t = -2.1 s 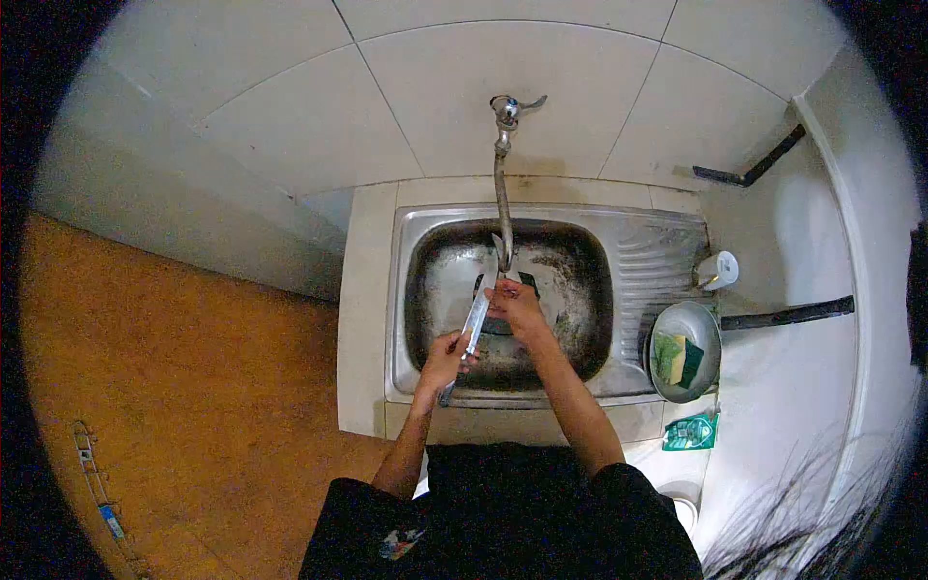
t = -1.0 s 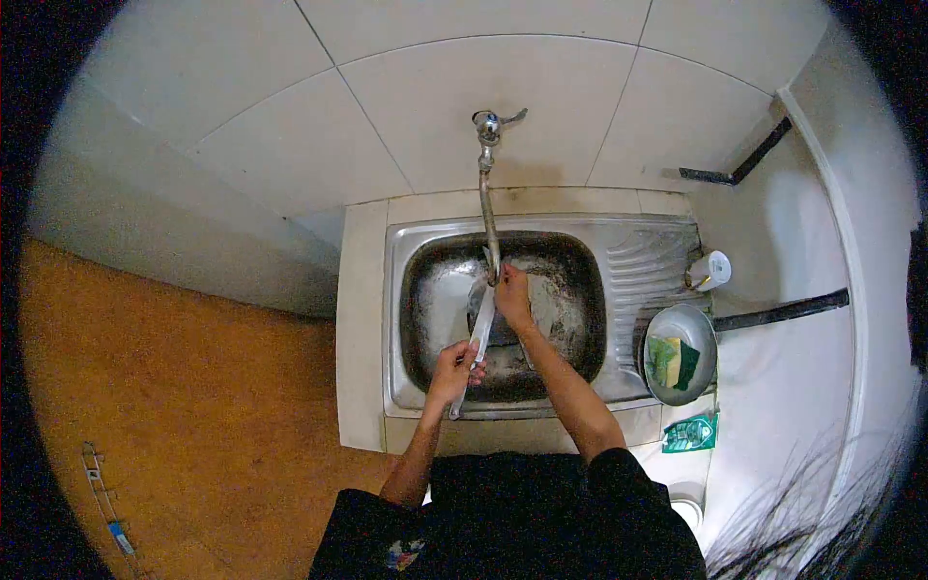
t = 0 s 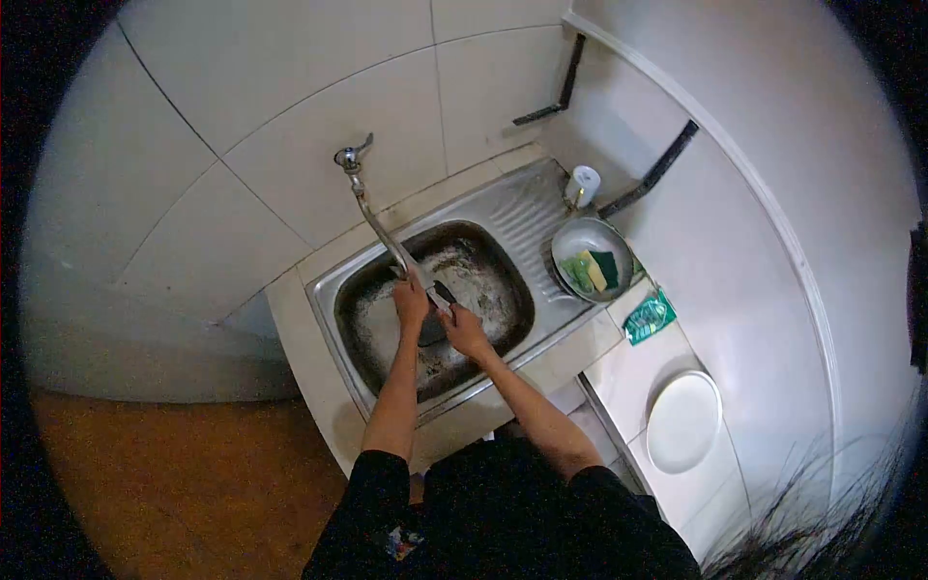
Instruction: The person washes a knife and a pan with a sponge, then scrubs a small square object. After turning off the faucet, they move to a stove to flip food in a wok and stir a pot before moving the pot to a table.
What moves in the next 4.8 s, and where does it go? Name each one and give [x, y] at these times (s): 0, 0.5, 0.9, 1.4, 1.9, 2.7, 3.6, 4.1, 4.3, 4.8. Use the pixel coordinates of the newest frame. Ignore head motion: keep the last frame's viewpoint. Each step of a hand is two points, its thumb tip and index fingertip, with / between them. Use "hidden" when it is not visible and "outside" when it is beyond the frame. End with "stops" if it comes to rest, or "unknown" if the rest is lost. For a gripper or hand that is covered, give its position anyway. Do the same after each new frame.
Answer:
long steel knife: [432, 294] [563, 334] [679, 413] [682, 409] [684, 406] [688, 387] stops
pointed steel knife: hidden [424, 293] [424, 293] [424, 293] [424, 293] [446, 311] [436, 323] [410, 334] [413, 332] [415, 328]
green scouring pad: [576, 273] [576, 273] [576, 273] [576, 273] [576, 273] [576, 273] [576, 273] [576, 273] [576, 267] [559, 244]
left hand: [416, 278]/[411, 276] [495, 298]/[490, 324] [652, 378]/[636, 395] [663, 402]/[652, 413] [615, 366]/[608, 380] [414, 254]/[419, 270] [429, 310]/[429, 319] [401, 289]/[411, 298] [401, 290]/[409, 297] [420, 310]/[420, 305]
right hand: [439, 311]/[450, 312] [577, 395]/[589, 398] [670, 466]/[675, 471] [682, 454]/[688, 454] [688, 445]/[699, 441] [479, 337]/[484, 330] [440, 351]/[451, 333] [583, 268]/[591, 258] [578, 278]/[588, 257] [565, 253]/[575, 238]

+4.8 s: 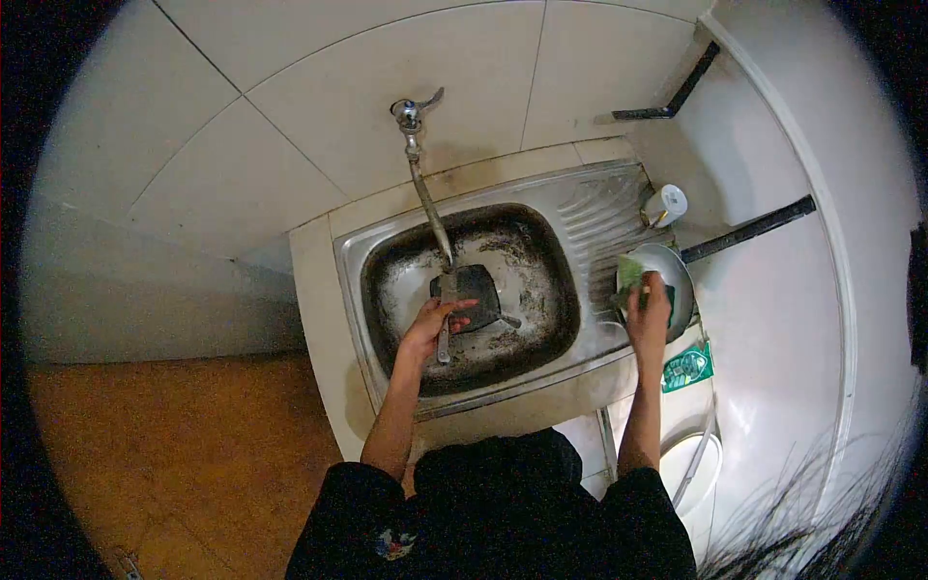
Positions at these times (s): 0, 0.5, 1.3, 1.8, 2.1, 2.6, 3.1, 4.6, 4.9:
pointed steel knife: [445, 307] [462, 295] [461, 298] [453, 297] [457, 306] [456, 314] [449, 314] [459, 308] [455, 303]
green scouring pad: [629, 274] [458, 301] [476, 276] [453, 300] [452, 294] [479, 250] [468, 271] [480, 241] [504, 245]
left hand: [457, 301]/[458, 292] [463, 316]/[464, 316] [460, 328]/[459, 336] [464, 338]/[457, 333] [464, 346]/[458, 343] [465, 349]/[461, 341] [461, 346]/[455, 343] [461, 355]/[455, 353] [448, 327]/[455, 346]
right hand: [633, 288]/[648, 274] [470, 302]/[469, 290] [476, 277]/[482, 273] [457, 302]/[464, 297] [458, 305]/[465, 304] [476, 251]/[484, 252] [467, 274]/[474, 272] [485, 239]/[493, 244] [513, 233]/[520, 241]

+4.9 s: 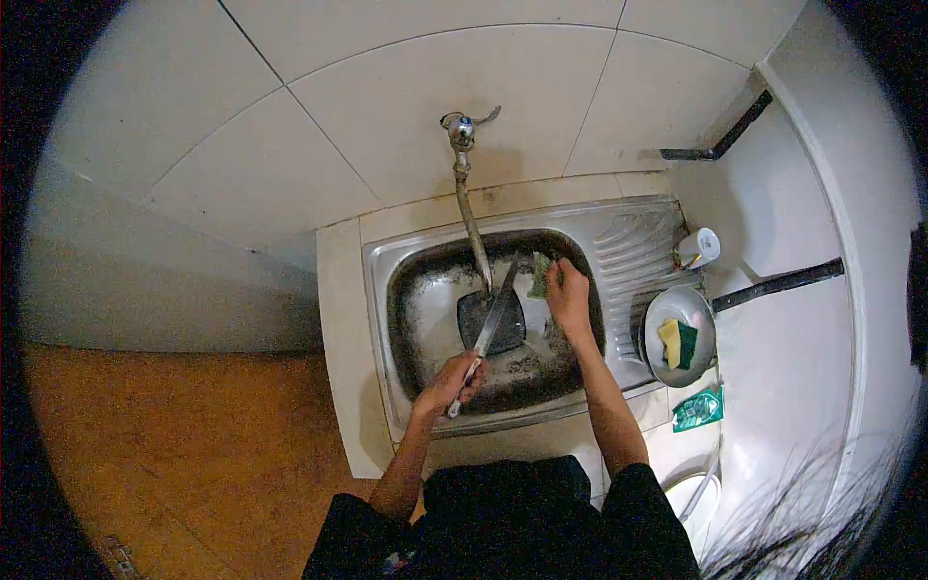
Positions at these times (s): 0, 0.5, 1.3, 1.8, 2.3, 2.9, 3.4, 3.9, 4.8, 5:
green scouring pad: [541, 274] [503, 328] [502, 314] [510, 301] [497, 306] [512, 291] [513, 285] [504, 289] [477, 324] [494, 300]
left hand: [477, 353]/[481, 371] [487, 354]/[482, 356] [490, 368]/[484, 357] [485, 368]/[477, 352] [486, 364]/[479, 358] [481, 373]/[476, 359] [483, 373]/[475, 362] [482, 370]/[475, 357] [476, 358]/[468, 341] [484, 358]/[476, 343]
right hand: [552, 264]/[558, 273] [511, 323]/[515, 313] [499, 321]/[505, 313] [504, 309]/[510, 304] [502, 306]/[508, 299] [507, 292]/[512, 286] [511, 281]/[517, 277] [505, 277]/[512, 272] [482, 319]/[486, 311] [493, 292]/[501, 285]

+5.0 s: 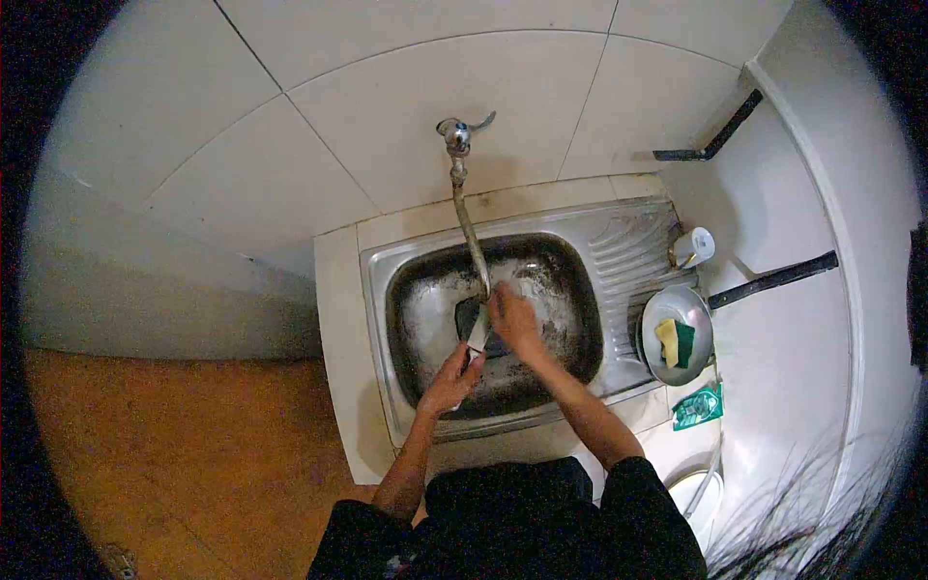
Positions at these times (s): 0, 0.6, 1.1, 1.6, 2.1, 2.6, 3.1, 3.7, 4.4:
pointed steel knife: [478, 331] [492, 307] [493, 294] [493, 310] [472, 340] [469, 346] [469, 353] [471, 346] [480, 332]
green scouring pad: [492, 303] [499, 322] [631, 317] [654, 350] stops
left hand: [483, 361]/[475, 347] [482, 334]/[484, 336] [488, 302]/[490, 316] [482, 318]/[494, 328] [466, 343]/[474, 346] [462, 354]/[470, 360] [461, 363]/[466, 367] [459, 349]/[473, 356] [478, 346]/[474, 343]
right hand: [491, 296]/[498, 289] [503, 308]/[513, 307] [623, 323]/[638, 314] [614, 323]/[624, 313] [489, 298]/[491, 297] [486, 284]/[490, 288] [494, 287]/[496, 291] [493, 288]/[491, 294] [483, 309]/[483, 309]

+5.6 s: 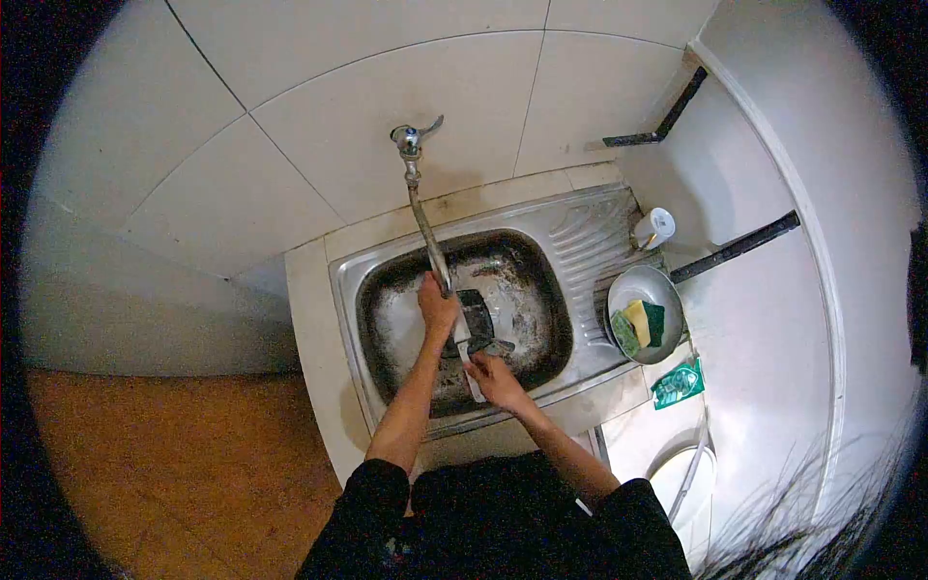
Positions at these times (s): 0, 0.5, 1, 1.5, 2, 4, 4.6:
pointed steel knife: [460, 326] [484, 338] [580, 349] [608, 415] [647, 451] [686, 483] [686, 483]
left hand: [448, 281]/[440, 279] [409, 254]/[417, 274] [446, 259]/[455, 274] [517, 316]/[511, 336] [650, 451]/[650, 444] [469, 353]/[473, 355] [457, 281]/[462, 294]
right hand: [468, 362]/[474, 367] [523, 379]/[526, 382] [594, 413]/[601, 409] [602, 480]/[612, 485] [631, 503]/[633, 506] [546, 399]/[549, 392] [494, 343]/[508, 329]

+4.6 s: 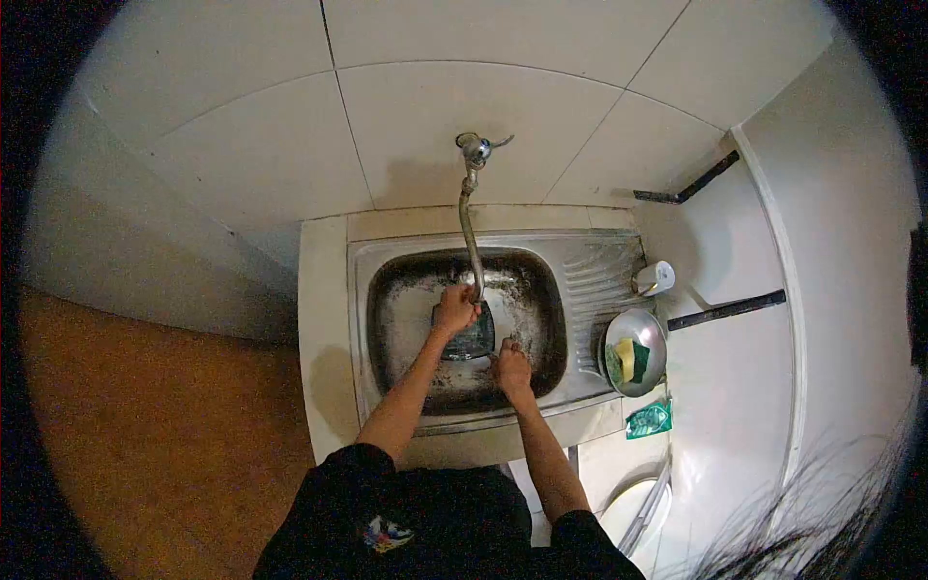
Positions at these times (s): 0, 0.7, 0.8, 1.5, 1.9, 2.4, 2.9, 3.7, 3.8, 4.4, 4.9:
left hand: [476, 289]/[478, 302] [436, 342]/[426, 322] [434, 341]/[425, 321] [437, 341]/[433, 326] [434, 348]/[428, 334] [436, 338]/[436, 333] [437, 336]/[438, 347] [441, 340]/[441, 347] [430, 340]/[437, 343] [440, 350]/[436, 336] [440, 338]/[436, 337]
right hand: [493, 353]/[508, 343] [484, 364]/[491, 355] [487, 365]/[493, 357] [453, 379]/[458, 371] [453, 377]/[455, 371] [456, 370]/[458, 365] [464, 368]/[464, 364] [454, 372]/[456, 368] [455, 373]/[457, 370] [455, 368]/[457, 368] [465, 355]/[470, 356]

